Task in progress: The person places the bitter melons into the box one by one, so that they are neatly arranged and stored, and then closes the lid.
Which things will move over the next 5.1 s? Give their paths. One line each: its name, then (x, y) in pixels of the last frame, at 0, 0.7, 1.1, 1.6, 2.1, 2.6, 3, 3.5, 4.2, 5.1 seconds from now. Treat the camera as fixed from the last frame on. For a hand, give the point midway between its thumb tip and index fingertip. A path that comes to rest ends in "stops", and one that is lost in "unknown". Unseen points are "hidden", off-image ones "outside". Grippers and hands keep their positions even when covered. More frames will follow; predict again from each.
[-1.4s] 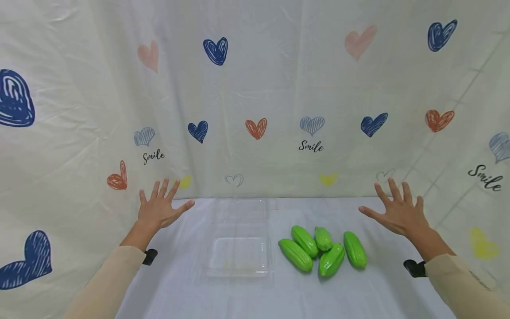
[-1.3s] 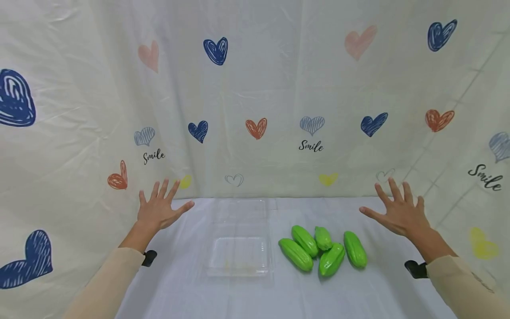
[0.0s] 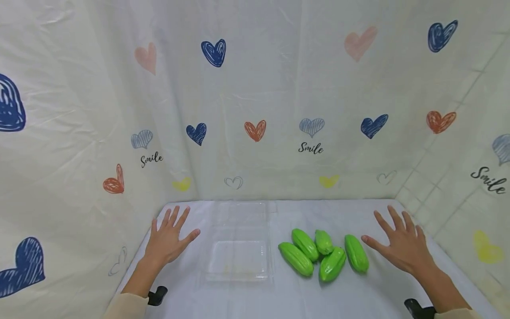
green bitter melon: (356, 253) (356, 253) (356, 253) (356, 253) (355, 253) (355, 253) (355, 253) (355, 251) (352, 244) (329, 237)
left hand: (199, 221) (203, 226) (208, 232) (212, 238) stops
right hand: (379, 225) (376, 225) (373, 227) (368, 235) (364, 241) (364, 241) (365, 242) (364, 241) (362, 235) (340, 227)

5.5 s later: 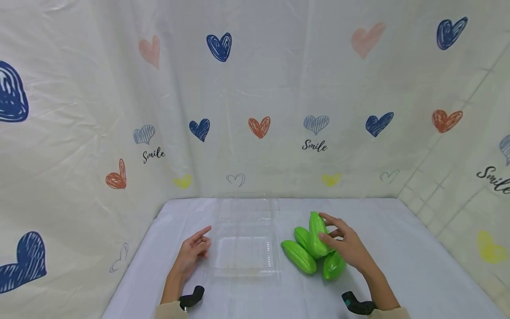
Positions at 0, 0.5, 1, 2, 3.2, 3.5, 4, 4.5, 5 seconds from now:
green bitter melon: (318, 234) (300, 234) (284, 233) (259, 234) (239, 241) (236, 242) (231, 245) (228, 247) (223, 249)
right hand: (327, 225) (307, 226) (291, 225) (265, 225) (244, 232) (241, 234) (236, 237) (232, 239) (229, 241)

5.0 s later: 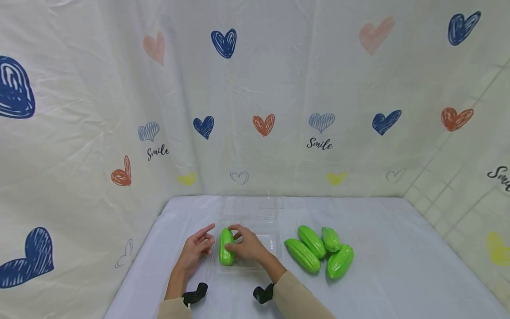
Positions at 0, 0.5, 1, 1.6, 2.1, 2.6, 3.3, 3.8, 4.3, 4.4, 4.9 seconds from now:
right hand: (232, 239) (232, 241) (232, 242) (241, 237) (270, 227) (314, 215) (342, 215) (343, 222) (343, 227) stops

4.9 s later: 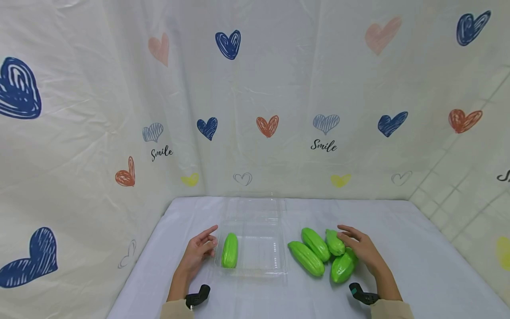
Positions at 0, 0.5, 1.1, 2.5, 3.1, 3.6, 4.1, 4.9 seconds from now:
green bitter melon: (335, 242) (334, 240) (336, 234) (334, 227) (328, 226) (319, 226) (308, 228) (295, 231)
right hand: (346, 231) (347, 230) (350, 225) (348, 221) (342, 219) (332, 219) (321, 221) (306, 225)

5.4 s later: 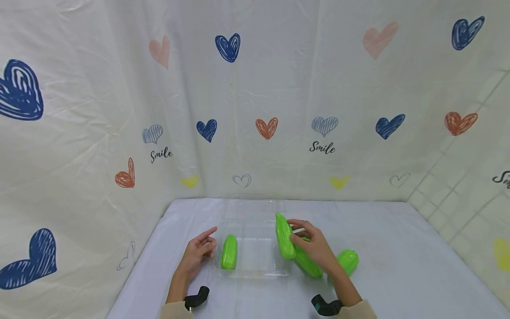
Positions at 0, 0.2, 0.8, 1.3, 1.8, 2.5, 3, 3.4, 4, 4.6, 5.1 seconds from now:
green bitter melon: (284, 237) (281, 238) (273, 240) (263, 242) (253, 241) (244, 245) (243, 248) stops
right hand: (295, 230) (292, 231) (283, 233) (273, 235) (263, 234) (253, 238) (252, 240) (250, 242) stops

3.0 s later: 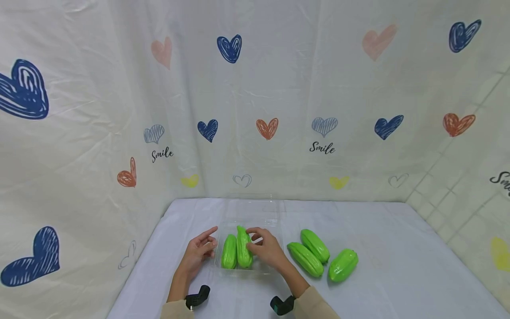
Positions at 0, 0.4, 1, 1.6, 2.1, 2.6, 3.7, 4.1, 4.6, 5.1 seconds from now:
right hand: (252, 239) (251, 241) (251, 245) (250, 244) (250, 244) (258, 239) (341, 236) (360, 249) (362, 254) (357, 253)

